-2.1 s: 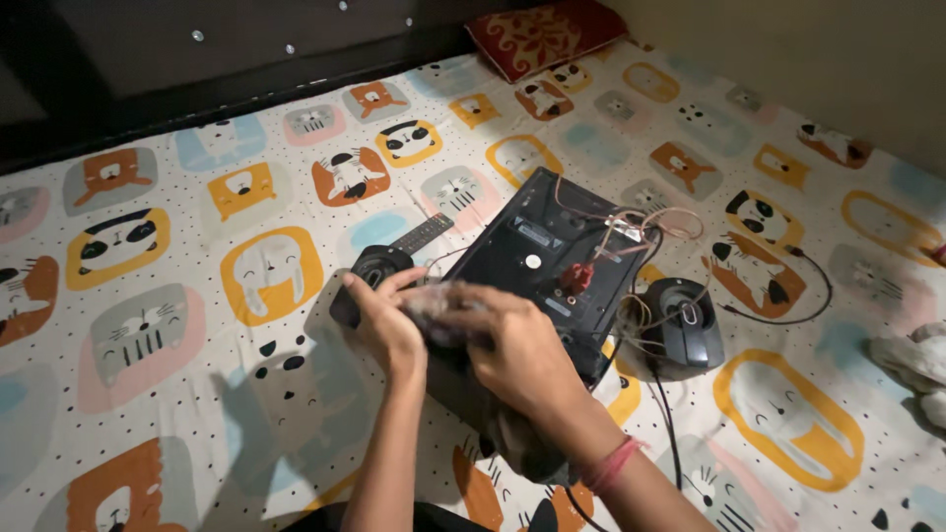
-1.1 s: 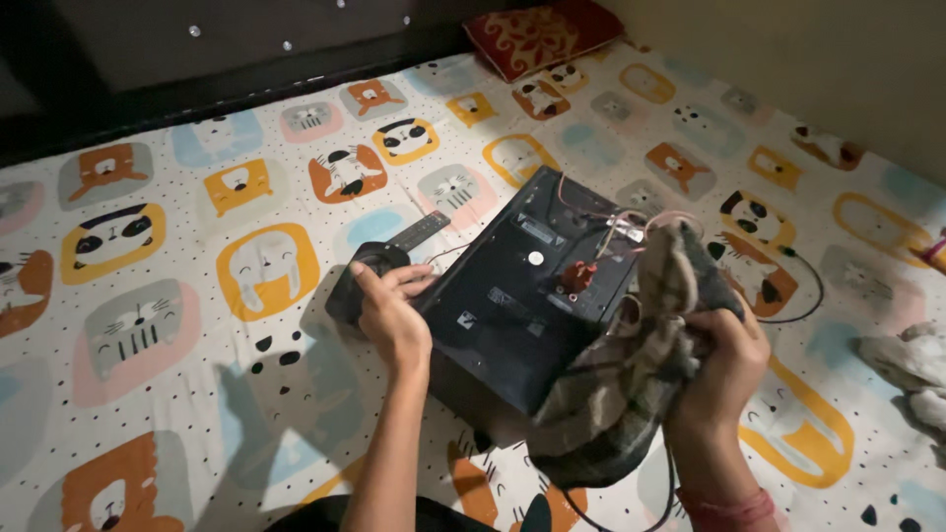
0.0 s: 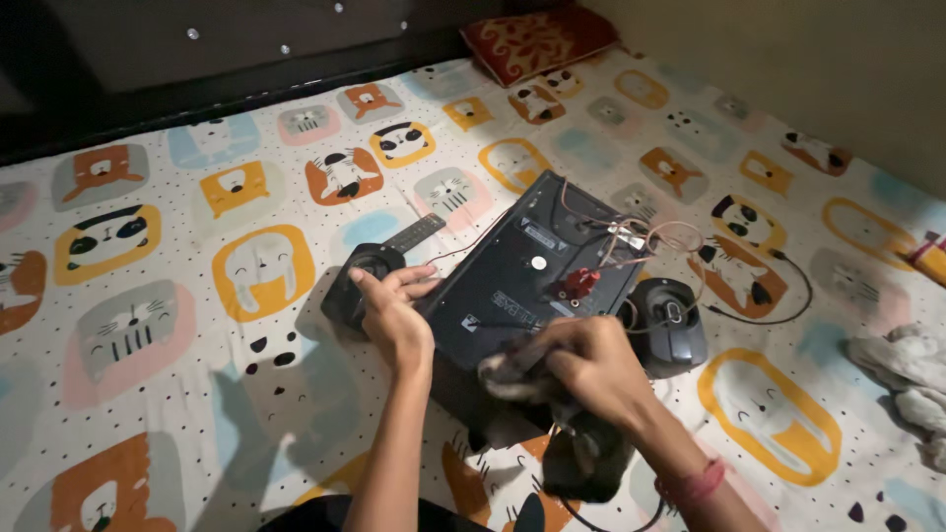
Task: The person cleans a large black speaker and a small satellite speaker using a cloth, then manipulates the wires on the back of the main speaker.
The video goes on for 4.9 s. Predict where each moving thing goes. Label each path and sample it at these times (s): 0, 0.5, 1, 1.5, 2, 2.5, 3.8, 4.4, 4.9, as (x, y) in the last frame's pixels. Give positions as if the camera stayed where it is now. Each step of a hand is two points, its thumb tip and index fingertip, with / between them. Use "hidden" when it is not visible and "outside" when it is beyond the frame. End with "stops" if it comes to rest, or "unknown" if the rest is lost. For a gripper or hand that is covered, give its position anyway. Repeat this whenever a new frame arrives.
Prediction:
dark checked cleaning cloth: (569, 421) (493, 373) (524, 394) (537, 391) (495, 366) (524, 348) (522, 370) (562, 386) (554, 415)
large black speaker: (532, 299) (552, 279) (551, 275) (553, 274) (534, 285) (531, 285) (525, 301) stops
left hand: (354, 273)/(430, 274) (353, 277)/(427, 274) (354, 272)/(431, 269) (355, 269)/(428, 270) (333, 273)/(415, 272) (329, 278)/(406, 274) (391, 252)/(413, 296) (437, 251)/(440, 294) (420, 249)/(427, 303)
right hand: (557, 372)/(539, 359) (447, 324)/(470, 265) (474, 325)/(450, 290) (479, 304)/(449, 278) (446, 312)/(432, 302) (426, 358)/(410, 327) (523, 425)/(497, 392) (569, 384)/(565, 371) (564, 407)/(561, 402)

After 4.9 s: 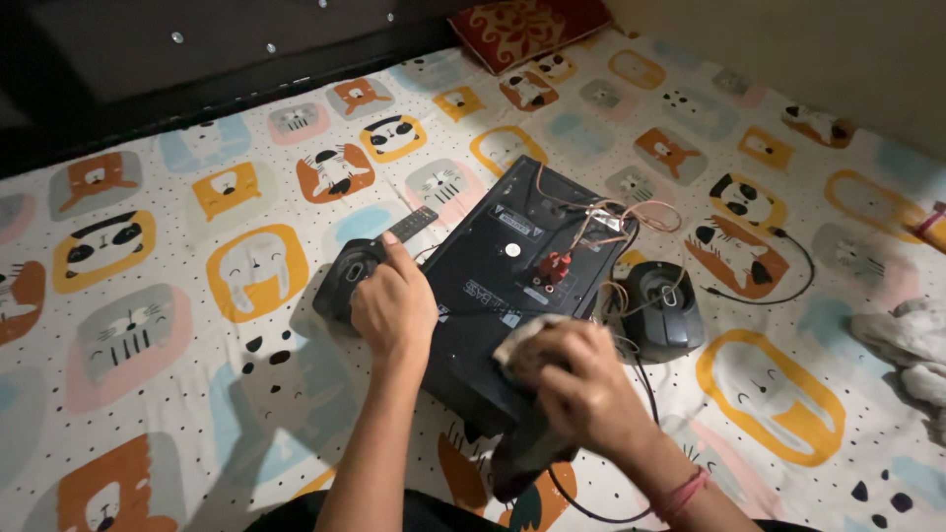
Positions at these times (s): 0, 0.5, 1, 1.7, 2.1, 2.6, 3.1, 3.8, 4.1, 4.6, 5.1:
dark checked cleaning cloth: (528, 396) (499, 372) (527, 396) (557, 363) (524, 371) (583, 391) (603, 395) (502, 344) (495, 368) (553, 351) (483, 372)
left hand: (390, 236)/(402, 290) (367, 242)/(405, 264) (364, 240)/(404, 268) (356, 241)/(397, 268) (353, 249)/(390, 273) (353, 243)/(393, 270) (357, 247)/(397, 270) (371, 236)/(401, 262) (444, 249)/(414, 258) (475, 272)/(416, 259) (475, 273)/(415, 259)
right hand: (538, 388)/(534, 383) (465, 394)/(443, 365) (548, 372)/(532, 370) (546, 341)/(534, 329) (504, 384)/(500, 346) (667, 306)/(635, 295) (644, 341)/(631, 323) (539, 265)/(530, 250) (450, 320)/(493, 277) (588, 295)/(568, 264) (499, 332)/(482, 304)

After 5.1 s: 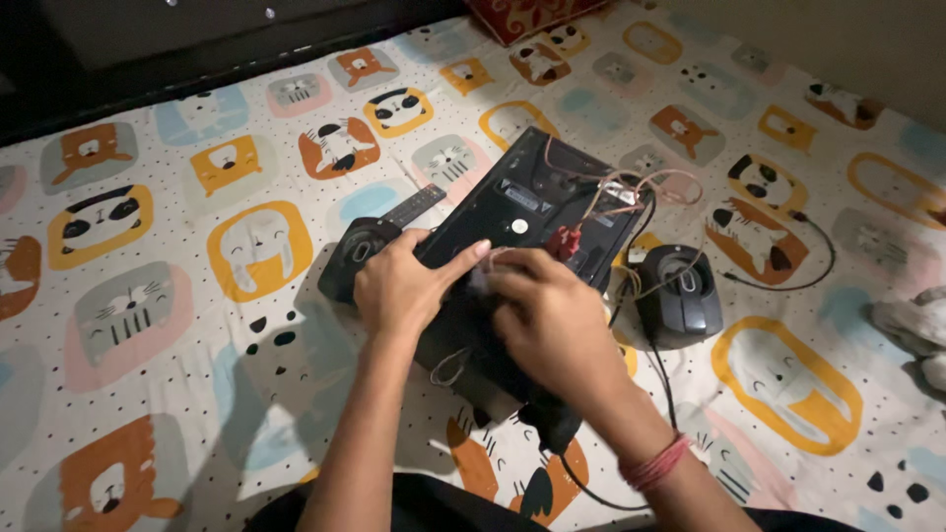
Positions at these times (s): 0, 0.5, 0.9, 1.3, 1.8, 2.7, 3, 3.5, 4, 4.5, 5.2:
dark checked cleaning cloth: (495, 355) (583, 343) (671, 305) (510, 334) (527, 345) (518, 320) (575, 344) (601, 321) (612, 339) (552, 345) (543, 345)
large black speaker: (520, 254) (511, 266) (518, 272) (524, 255) (521, 264) (526, 257) (529, 255) (511, 270) (515, 274) (521, 264) (517, 265)
left hand: (487, 251)/(424, 236) (477, 243)/(427, 234) (470, 240)/(430, 238) (465, 240)/(429, 236) (465, 244)/(430, 244) (460, 240)/(427, 238) (460, 241)/(424, 241) (456, 237)/(428, 238) (441, 238)/(423, 238) stops
right hand: (512, 313)/(494, 284) (628, 284)/(611, 260) (753, 260)/(721, 217) (485, 320)/(484, 280) (522, 262)/(525, 258) (478, 317)/(500, 272) (480, 269)/(509, 274) (682, 228)/(637, 232) (630, 253)/(619, 253) (465, 348)/(461, 324) (521, 287)/(531, 264)

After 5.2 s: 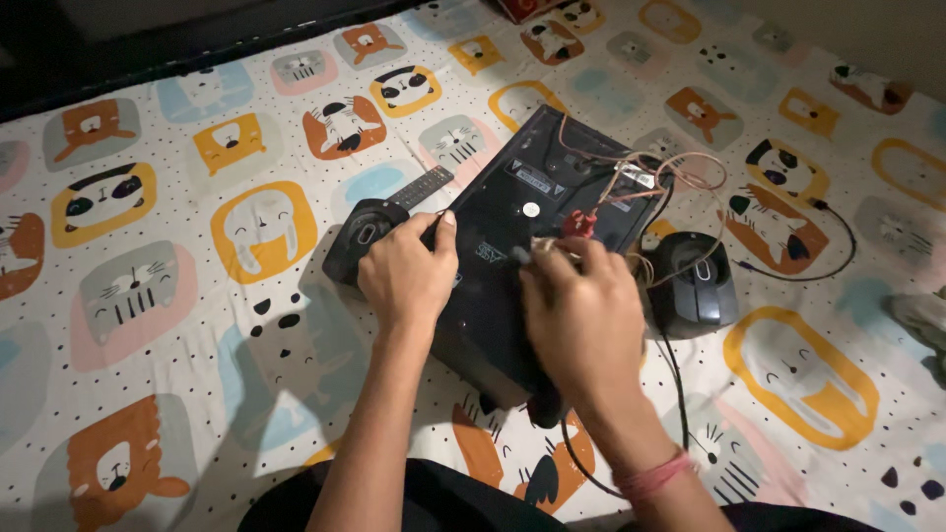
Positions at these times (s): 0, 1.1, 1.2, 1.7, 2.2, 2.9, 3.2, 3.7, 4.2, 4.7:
dark checked cleaning cloth: (550, 332) (540, 324) (537, 326) (580, 367) (516, 349) (506, 343) (545, 344) (546, 358) (538, 362) (527, 374)
large black speaker: (525, 251) (525, 255) (525, 255) (521, 252) (530, 241) (544, 237) (529, 246) (535, 244) (535, 242) (538, 250)
left hand: (448, 218)/(435, 222) (444, 221)/(434, 228) (444, 218)/(434, 227) (440, 217)/(432, 222) (488, 231)/(436, 213) (490, 226)/(444, 214) (497, 230)/(449, 212) stops
right hand: (529, 272)/(540, 249) (508, 286)/(516, 265) (513, 291)/(520, 266) (644, 255)/(614, 253) (490, 282)/(499, 265) (494, 300)/(487, 275) (551, 260)/(557, 234) (530, 308)/(517, 282) (529, 306)/(521, 277) (518, 328)/(502, 304)

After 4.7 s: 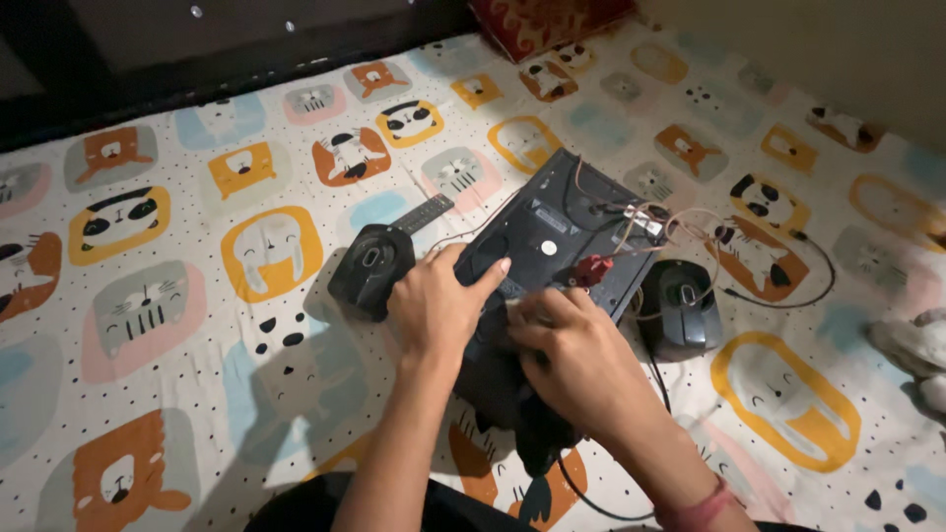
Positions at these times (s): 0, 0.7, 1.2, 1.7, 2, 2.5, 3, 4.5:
dark checked cleaning cloth: (540, 399) (544, 409) (529, 398) (572, 378) (530, 390) (531, 393) (549, 393) (538, 402)
left hand: (507, 263)/(462, 250) (510, 264)/(466, 250) (505, 261)/(461, 246) (500, 259)/(460, 245) (493, 258)/(459, 254) (498, 260)/(459, 247) (487, 255)/(451, 243) (475, 268)/(460, 237)
right hand: (531, 354)/(515, 331) (538, 373)/(509, 352) (526, 359)/(506, 336) (597, 291)/(600, 263) (538, 350)/(523, 330) (513, 310)/(504, 287) (553, 336)/(542, 316) (573, 381)/(568, 359)

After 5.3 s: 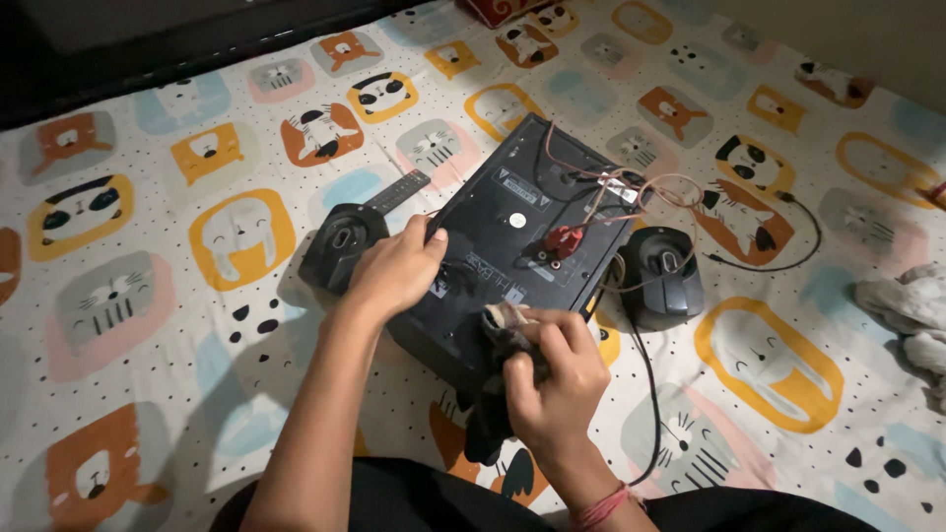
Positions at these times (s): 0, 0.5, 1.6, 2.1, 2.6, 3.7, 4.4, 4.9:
dark checked cleaning cloth: (495, 377) (497, 375) (540, 306) (548, 335) (540, 321) (537, 317) (537, 339) (535, 310)
large black speaker: (507, 259) (514, 262) (544, 235) (533, 241) (542, 234) (541, 241) (531, 248) (538, 239)
left hand: (439, 232)/(425, 220) (439, 229)/(421, 240) (422, 230)/(419, 229) (426, 228)/(425, 232) (424, 229)/(426, 221) (430, 228)/(430, 227) (429, 234)/(423, 231) (428, 234)/(422, 222)
right hand: (524, 353)/(521, 334) (523, 353)/(522, 334) (448, 219)/(455, 191) (456, 285)/(455, 265) (465, 221)/(463, 201) (495, 205)/(507, 172) (467, 274)/(476, 240) (482, 207)/(487, 179)

